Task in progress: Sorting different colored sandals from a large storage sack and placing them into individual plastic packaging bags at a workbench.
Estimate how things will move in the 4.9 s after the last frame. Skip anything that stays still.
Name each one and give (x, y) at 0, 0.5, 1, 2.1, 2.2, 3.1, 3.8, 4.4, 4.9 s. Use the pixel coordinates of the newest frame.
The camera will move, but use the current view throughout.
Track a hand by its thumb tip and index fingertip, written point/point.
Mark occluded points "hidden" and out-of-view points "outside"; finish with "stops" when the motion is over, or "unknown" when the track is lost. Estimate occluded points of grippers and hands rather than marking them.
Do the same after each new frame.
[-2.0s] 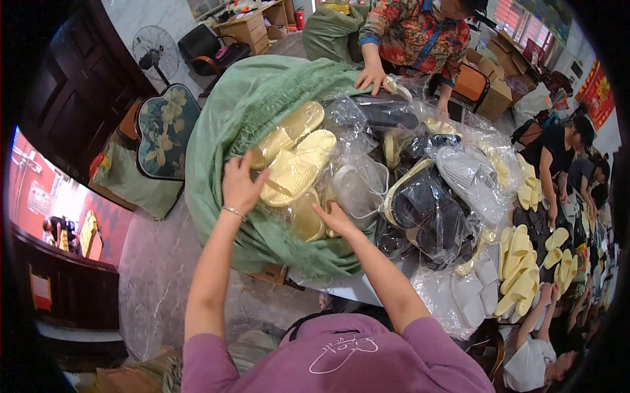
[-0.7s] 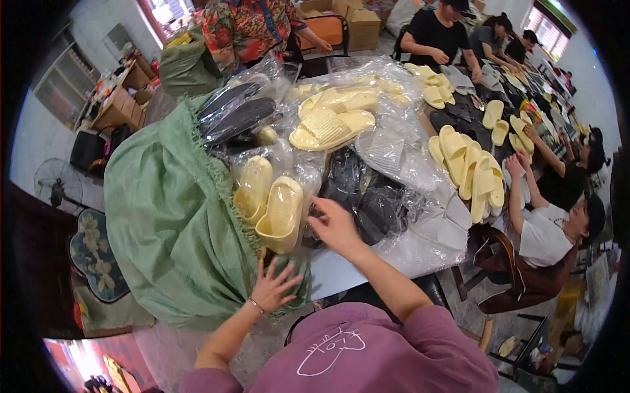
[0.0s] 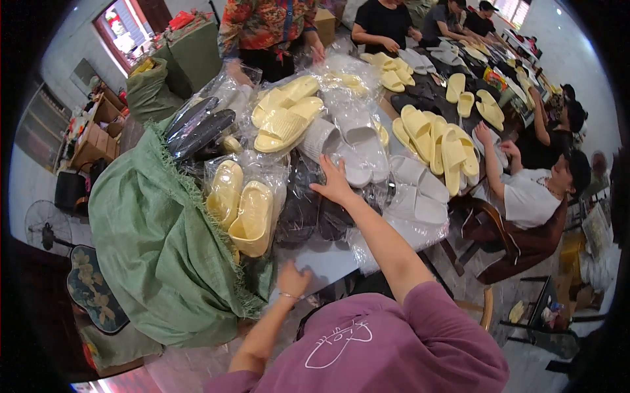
light gray sandal pair: (417, 193) (417, 193) (417, 193) (406, 194) (405, 194) (416, 193) (436, 188) (456, 141) (460, 155)
black sandal pair: hidden hidden hidden hidden hidden (313, 238) (317, 263) (313, 290) (303, 287)
clear plastic bag: hidden hidden hidden hidden hidden (313, 238) (317, 265) (312, 291) (302, 288)
light gray sandal pair: (346, 142) (346, 142) (339, 149) (361, 168) (361, 168) (382, 137) (388, 146) stops
clear plastic bag: (346, 138) (346, 138) (338, 144) (361, 168) (361, 168) (381, 136) (387, 143) stops
left hand: (308, 272)/(295, 264) (348, 233)/(358, 216) (329, 233)/(330, 215) (370, 242)/(370, 230) (375, 242)/(377, 230) (371, 180)/(383, 165) (367, 248)/(366, 234) (358, 245)/(353, 232) (358, 243)/(353, 228)
right hand: (310, 188)/(322, 155) (392, 165)/(406, 149) (354, 179)/(357, 167) (412, 194)/(413, 189) (410, 192)/(411, 188) (426, 193)/(427, 190) (451, 190)/(453, 188) (465, 141)/(468, 139) (328, 263)/(319, 247)

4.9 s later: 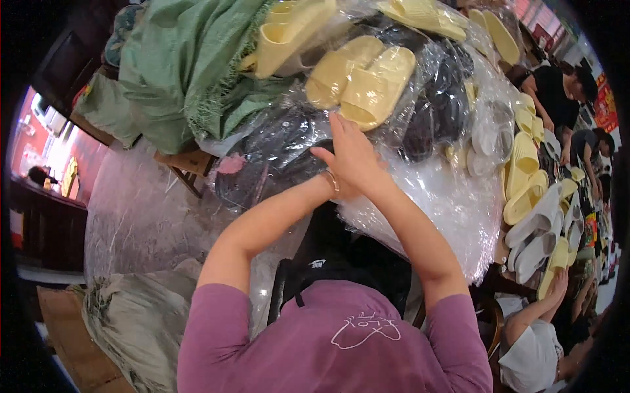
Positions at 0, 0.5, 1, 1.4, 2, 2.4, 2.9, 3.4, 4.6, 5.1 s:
black sandal pair: (274, 157) (303, 161) (423, 199) (408, 202) (482, 237) (539, 266) (453, 211) (450, 208) (438, 215) (462, 221)
clear plastic bag: (271, 157) (304, 154) (431, 202) (419, 207) (431, 187) (440, 203) (443, 194) (441, 181) (431, 212) (431, 212)
left hand: (376, 183)/(387, 163) (329, 244)/(345, 234) (377, 197)/(365, 165) (364, 167)/(356, 161) (369, 136)/(370, 145) (387, 148)/(386, 154) (408, 170)/(413, 154) (382, 147)/(393, 142) (408, 121)/(425, 108) (399, 183)/(408, 162)
right hand: (325, 146)/(336, 114) (283, 102)/(286, 104) (503, 202)/(489, 190) (416, 219)/(422, 193) (475, 256)/(481, 251) (523, 297)/(537, 281) (454, 221)/(466, 211) (452, 225)/(462, 214) (443, 226)/(445, 218) (471, 233)/(472, 221)

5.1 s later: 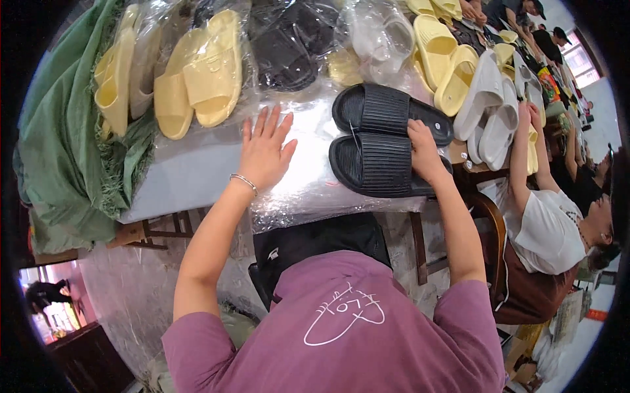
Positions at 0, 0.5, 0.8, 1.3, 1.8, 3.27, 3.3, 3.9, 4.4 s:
black sandal pair: (386, 140) (398, 116) (340, 145) (344, 140) (341, 146) (357, 138) (357, 138) (343, 142) (479, 63)
small round white sticker: (438, 126) (438, 126) (438, 126) (438, 126) hidden (477, 148) (477, 152) hidden hidden
left hand: (291, 142)/(288, 115) (308, 158)/(308, 125) (253, 120)/(262, 108) (345, 172)/(343, 125) (347, 181)/(344, 134) (340, 175)/(338, 127) (340, 175)/(337, 127) (308, 159)/(301, 121) (274, 158)/(268, 133)
right hand: (403, 146)/(398, 133) (426, 125)/(417, 103) (348, 147)/(339, 132) (396, 114)/(399, 110) (387, 119)/(390, 117) (449, 148)/(450, 147) (454, 153)/(454, 151) (344, 155)/(341, 137) (501, 71)/(505, 66)

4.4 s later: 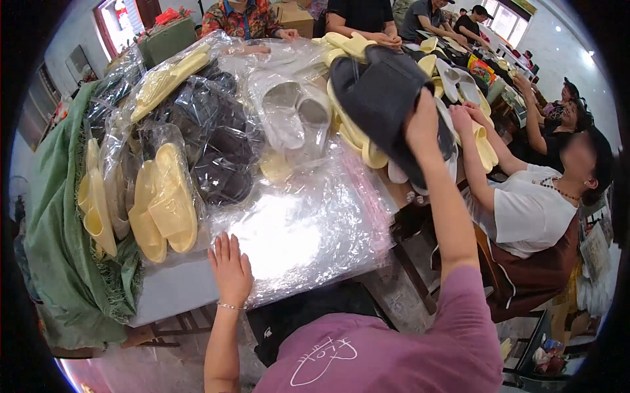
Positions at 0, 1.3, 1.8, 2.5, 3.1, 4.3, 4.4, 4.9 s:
black sandal pair: (389, 106) (430, 120) (430, 120) (430, 120) hidden hidden hidden hidden
light gray sandal pair: (291, 110) (290, 102) (229, 130) (248, 224) (275, 248) (322, 229) (311, 229) (340, 204)
clear plastic bag: (291, 107) (287, 101) (240, 128) (251, 230) (273, 252) (227, 252) (232, 253) (249, 251)
left hand: (242, 257)/(231, 238) (249, 255)/(237, 235) (248, 255)/(242, 235) (226, 241)/(232, 231) (223, 234)/(226, 236) (200, 219)/(204, 226) (201, 217)/(203, 224) (254, 256)/(232, 232)
right hand: (411, 103)/(414, 95) (271, 123)/(284, 112) (328, 137)/(309, 133) (325, 221)/(326, 227) (309, 257)/(288, 221) (360, 244)/(355, 217) (317, 232)/(311, 213) (342, 198)/(340, 185)

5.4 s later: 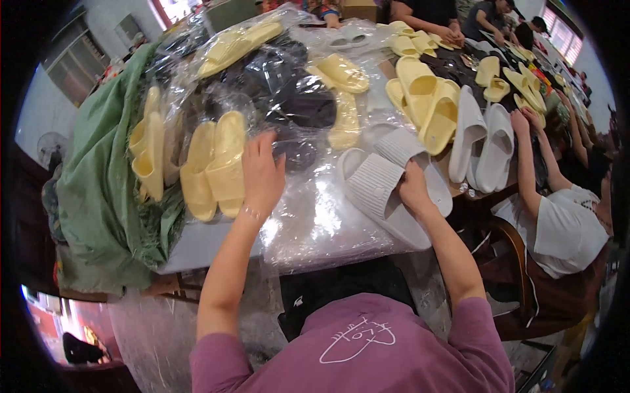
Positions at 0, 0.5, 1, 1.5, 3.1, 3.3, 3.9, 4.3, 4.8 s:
light gray sandal pair: (392, 182) (360, 187) (452, 118) (484, 110) hidden (488, 107) stops
clear plastic bag: (315, 196) (419, 183) (419, 183) (419, 183) (419, 183) hidden hidden hidden hidden
black sandal pair: (298, 103) (298, 103) (298, 103) (298, 103) (341, 112) (335, 180) (331, 183) (330, 192) (327, 184)
clear plastic bag: (298, 103) (298, 103) (298, 103) (298, 103) (348, 101) (337, 181) (336, 188) (337, 196) (338, 191)
left hand: (283, 155)/(276, 138) (311, 231)/(309, 204) (307, 227)/(301, 195) (309, 227)/(304, 195) (289, 191)/(289, 177) (258, 176)/(278, 170) (264, 177)/(266, 175) (254, 182)/(259, 179) (253, 179)/(254, 173)
right hand: (396, 177)/(396, 161) (357, 203)/(361, 186) (448, 135)/(452, 131) (478, 98)/(485, 107) (438, 132)/(418, 112) (352, 233)/(339, 234) (370, 167)/(390, 157) (382, 164)/(373, 156) (327, 199)/(316, 176)

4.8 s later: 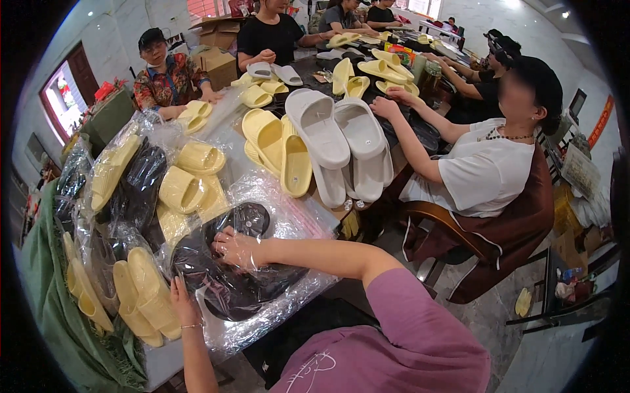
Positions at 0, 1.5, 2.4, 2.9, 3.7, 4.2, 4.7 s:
black sandal pair: (234, 260) (332, 217) (266, 254) (264, 246) (224, 254) (242, 257) (247, 256)
clear plastic bag: (244, 263) (223, 274) (201, 289) (198, 278) (216, 289) stops
left hand: (175, 281)/(175, 275) (165, 301)/(173, 305) (223, 299)/(200, 279) (205, 259)/(185, 241) (186, 258)/(170, 249) (248, 266)/(228, 237) (250, 267)/(236, 244)
right hand: (237, 275)/(219, 260) (350, 203)/(330, 199) (272, 244)/(268, 236) (276, 241)/(268, 228) (246, 242)/(235, 232) (273, 219)/(270, 214) (271, 222)/(267, 219)

